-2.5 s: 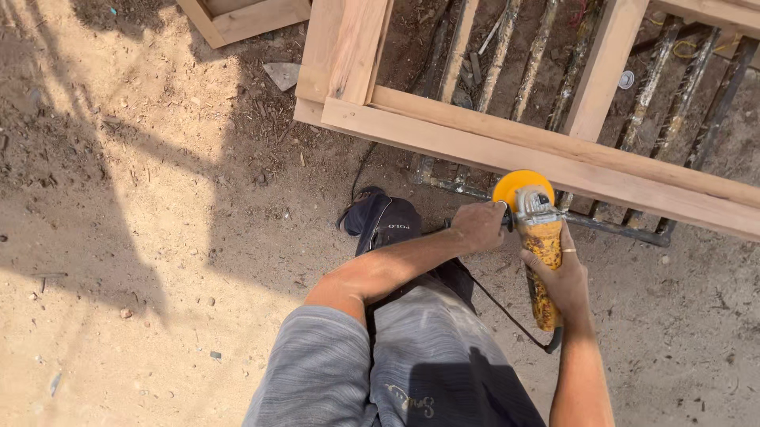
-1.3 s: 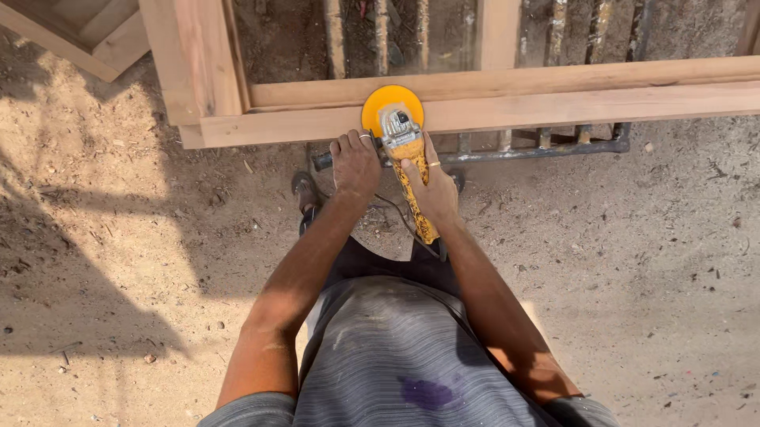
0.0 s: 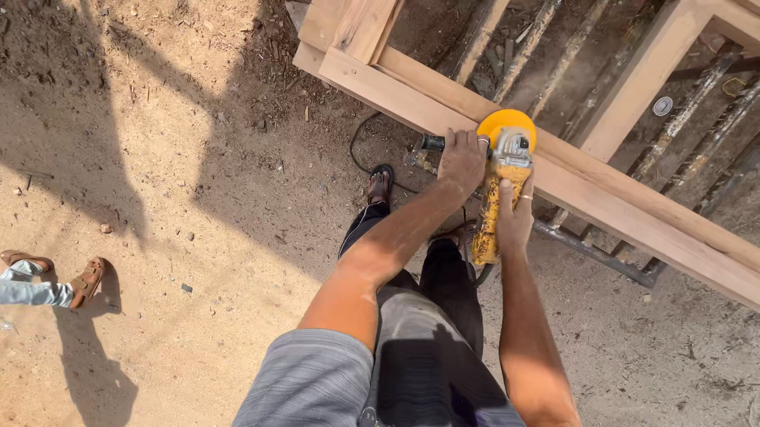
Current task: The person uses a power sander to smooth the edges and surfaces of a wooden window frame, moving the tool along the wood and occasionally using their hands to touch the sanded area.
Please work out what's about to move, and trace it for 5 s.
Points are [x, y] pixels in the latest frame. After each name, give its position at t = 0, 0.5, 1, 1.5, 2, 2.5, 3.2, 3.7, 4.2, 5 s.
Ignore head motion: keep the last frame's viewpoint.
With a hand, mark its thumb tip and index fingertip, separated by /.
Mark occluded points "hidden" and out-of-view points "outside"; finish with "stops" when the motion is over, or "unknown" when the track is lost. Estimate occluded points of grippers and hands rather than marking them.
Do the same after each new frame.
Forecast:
yellow angle grinder sander: [505, 178] [408, 108] [438, 126] [608, 244] [713, 321] [759, 355] [722, 327] [660, 295] [600, 239] [541, 165]
left hand: [477, 156]/[475, 139] [372, 94]/[368, 75] [399, 111]/[396, 94] [574, 211]/[580, 192] [685, 285]/[693, 265] [747, 319]/outside [703, 291]/[708, 273] [636, 250]/[640, 235] [569, 199]/[575, 180] [499, 139]/[490, 122]
right hand: [505, 180]/[534, 164] [401, 107]/[432, 87] [437, 130]/[470, 113] [624, 258]/[652, 251] [747, 340]/outside outside [759, 347]/[759, 346] [689, 315]/[704, 312] [619, 253]/[645, 248] [560, 177]/[586, 156]

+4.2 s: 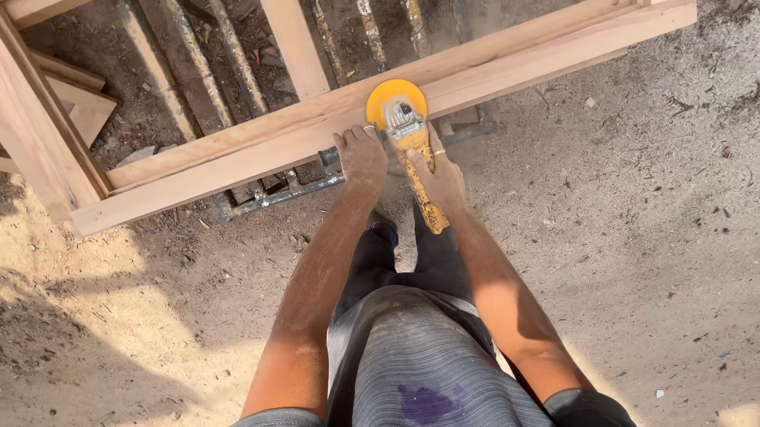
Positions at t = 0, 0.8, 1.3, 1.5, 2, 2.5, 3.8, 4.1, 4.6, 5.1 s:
yellow angle grinder sander: [411, 147] [321, 154] [595, 80] [662, 46] outside outside [110, 144] [72, 32] outside outside
left hand: [372, 144]/[362, 128] [285, 169]/[272, 165] [578, 54]/[579, 17] [605, 103]/[601, 63] [315, 203]/[300, 208] [344, 191]/[326, 166] [118, 196]/[96, 180] [46, 80]/[32, 57] [139, 19]/outside outside
right hand: [411, 153]/[433, 123] [318, 160]/[329, 121] [574, 108]/[589, 75] [626, 73]/[625, 58] outside outside [99, 155]/[97, 114] [41, 41]/[65, 0] outside outside

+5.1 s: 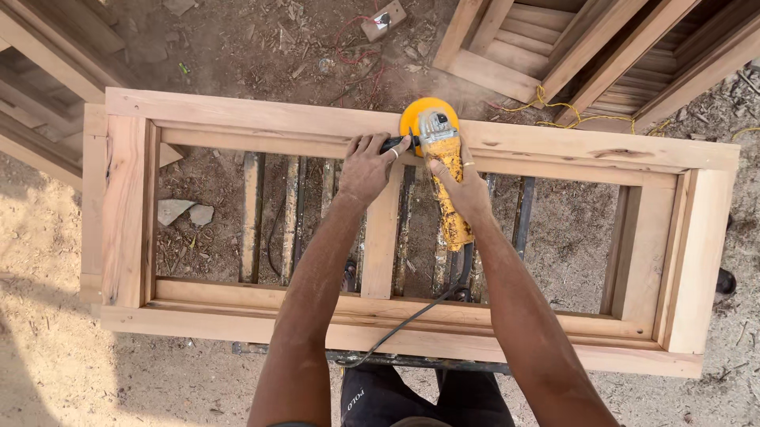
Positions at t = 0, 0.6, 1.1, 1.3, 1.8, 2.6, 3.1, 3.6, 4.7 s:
yellow angle grinder sander: [443, 166] [607, 168] [697, 183] [705, 187] [681, 186] [486, 153] [365, 133] [449, 148] [700, 209]
left hand: [390, 163]/[407, 141] [549, 152]/[576, 134] [646, 160]/[681, 137] [661, 150]/[689, 143] [625, 152]/[661, 144] [432, 143]/[455, 123] [307, 131]/[320, 115] [391, 139]/[413, 120] [678, 160]/[708, 159]
right hand: [433, 166]/[467, 142] [606, 163]/[633, 144] [711, 169]/[725, 158] [715, 177]/[732, 172] [698, 172]/[708, 162] [486, 144]/[511, 131] [356, 125]/[384, 102] [450, 138]/[477, 122] [730, 195]/[731, 202]

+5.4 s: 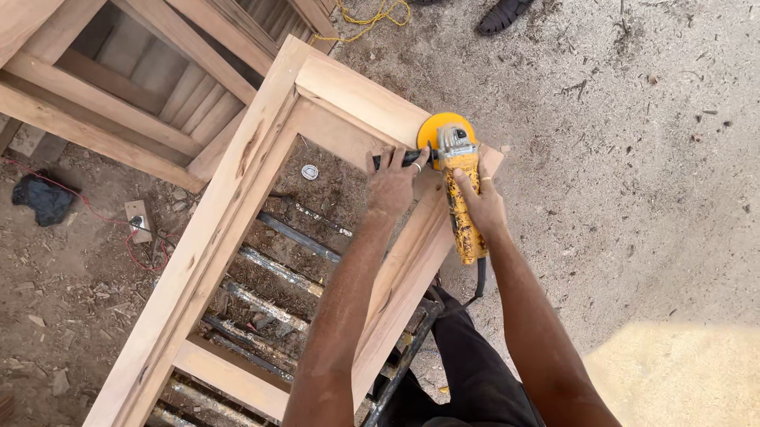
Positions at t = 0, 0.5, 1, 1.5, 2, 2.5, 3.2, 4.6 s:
yellow angle grinder sander: [460, 181] [456, 226] [353, 354] [336, 412] [522, 280] [639, 303] [624, 294] [656, 312]
wooden window frame: [273, 314] [273, 314] [273, 314] [273, 314] [273, 314] [242, 292] [238, 277] [268, 236]
left hand: [409, 178]/[427, 153] [421, 231]/[422, 206] [319, 388]/[311, 362] outside [483, 376]/[465, 326] [361, 319]/[319, 297] [354, 322]/[316, 297] [164, 204]/[145, 222]
right hand: [458, 175]/[481, 156] [454, 224]/[473, 199] [350, 362]/[351, 317] [343, 426]/[342, 401] [529, 274]/[501, 270] [658, 304]/[630, 283] [648, 290]/[620, 273] [683, 311]/[657, 290]

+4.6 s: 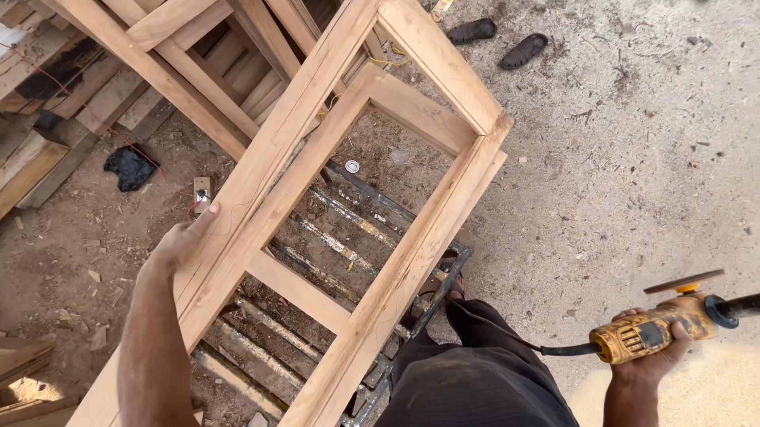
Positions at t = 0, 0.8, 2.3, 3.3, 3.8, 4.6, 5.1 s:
yellow angle grinder sander: [657, 327] [679, 315] [436, 243] [372, 278] [335, 339] outside outside
wooden window frame: [297, 243] [308, 279] [237, 387] stops
left hand: [217, 206]/[198, 224] [415, 328]/[376, 299] [451, 295]/[427, 257] outside outside outside outside
right hand: [681, 325]/[658, 306] [699, 309]/[672, 292] [444, 232]/[423, 229] [373, 283]/[357, 261] [333, 352]/[319, 327] outside outside

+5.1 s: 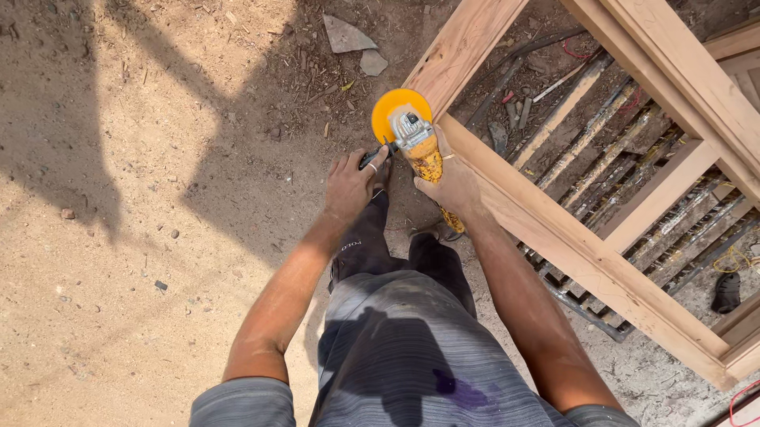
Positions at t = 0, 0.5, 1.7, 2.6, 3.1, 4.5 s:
yellow angle grinder sander: [419, 152] [445, 190] [434, 152] [494, 201] [463, 158] [449, 160]
left hand: [374, 174]/[387, 148] [394, 212]/[415, 189] [385, 171]/[403, 145] [435, 203]/[465, 183] [410, 176]/[430, 151] [400, 175]/[412, 152]
right hand: [418, 183]/[443, 124] [440, 220]/[471, 167] [424, 183]/[463, 136] [485, 213]/[516, 183] [466, 165]/[486, 136] [451, 167]/[468, 138]

